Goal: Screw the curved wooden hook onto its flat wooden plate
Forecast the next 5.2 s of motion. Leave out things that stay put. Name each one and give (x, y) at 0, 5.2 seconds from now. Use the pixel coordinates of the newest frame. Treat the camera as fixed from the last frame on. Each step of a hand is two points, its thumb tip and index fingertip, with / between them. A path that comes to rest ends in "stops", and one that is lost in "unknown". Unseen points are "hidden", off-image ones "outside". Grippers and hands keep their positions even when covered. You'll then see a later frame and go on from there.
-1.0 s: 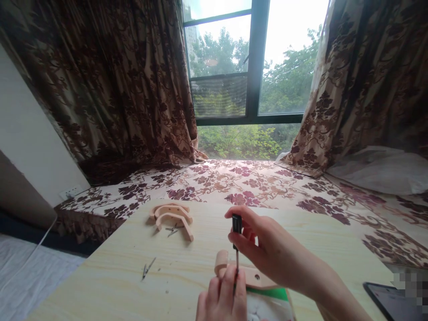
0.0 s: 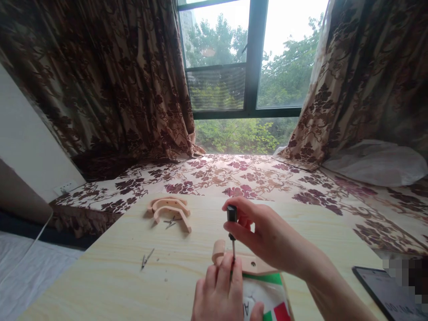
right hand: (230, 228)/(225, 219) (249, 231)/(239, 227)

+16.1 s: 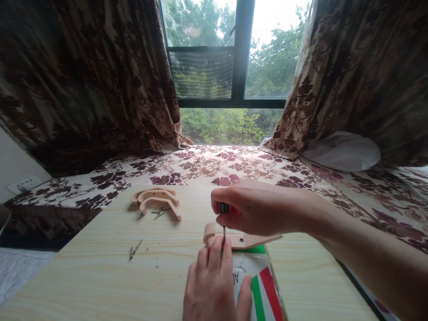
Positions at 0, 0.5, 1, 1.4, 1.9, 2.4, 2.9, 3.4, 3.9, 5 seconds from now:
right hand: (224, 220)/(226, 220) (224, 218)/(224, 218) (221, 210)/(227, 211) (225, 216)/(229, 215) (220, 214)/(228, 213) (223, 209)/(228, 209) (225, 208)/(232, 210) (218, 206)/(226, 206) (224, 202)/(232, 204) (222, 204)/(221, 197)

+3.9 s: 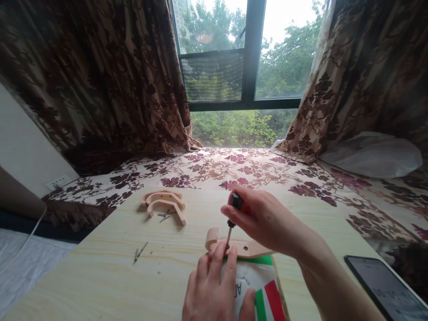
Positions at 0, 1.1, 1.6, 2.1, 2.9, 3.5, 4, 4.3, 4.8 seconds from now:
right hand: (226, 211)/(235, 213) (224, 212)/(223, 205) (224, 214)/(226, 211) (223, 216)/(223, 212) (225, 221)/(230, 219) (223, 215)/(228, 210) (225, 214)/(226, 209) (224, 215)/(224, 216) (225, 217)/(227, 216)

